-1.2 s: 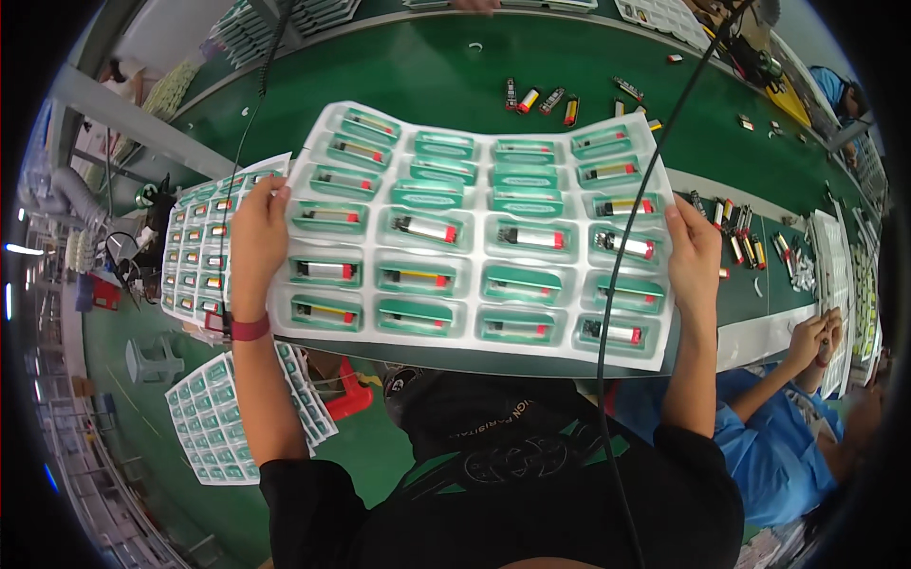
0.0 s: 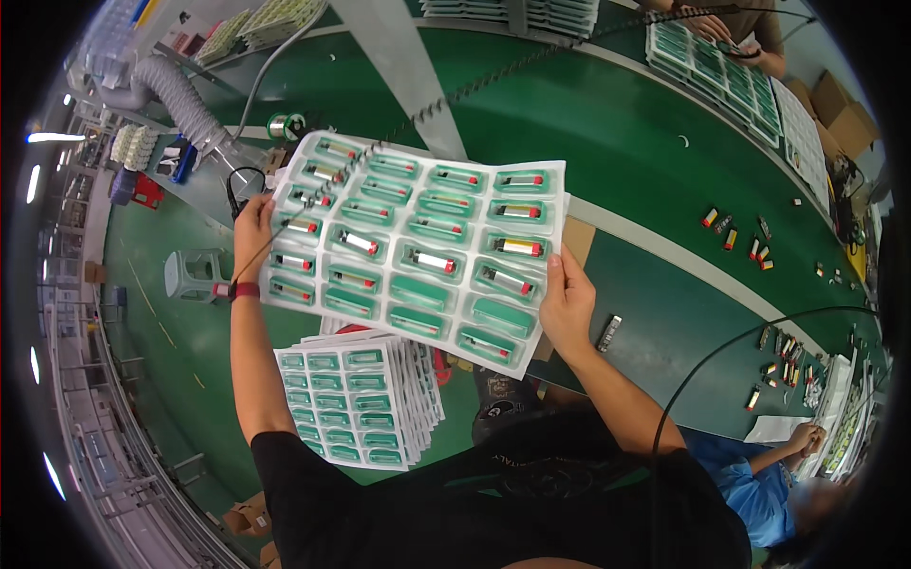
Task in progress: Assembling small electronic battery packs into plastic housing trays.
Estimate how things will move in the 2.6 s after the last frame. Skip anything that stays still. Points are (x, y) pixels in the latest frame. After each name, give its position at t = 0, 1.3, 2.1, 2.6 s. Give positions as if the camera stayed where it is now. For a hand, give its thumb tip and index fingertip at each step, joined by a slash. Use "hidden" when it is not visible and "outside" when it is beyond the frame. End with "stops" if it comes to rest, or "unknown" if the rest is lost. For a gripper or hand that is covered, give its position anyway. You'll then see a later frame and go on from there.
plastic tray filled with battery packs: (404, 242) (437, 244) stops
empty white and green plastic tray: (343, 401) (320, 398) (313, 412) (572, 370)
left hand: (269, 202)/(270, 199) (264, 413)/(267, 416) (241, 443)/(244, 444) (228, 402)/(229, 397)
right hand: (554, 259)/(553, 239) (410, 407)/(420, 410) (391, 418)/(403, 418) (641, 349)/(644, 355)

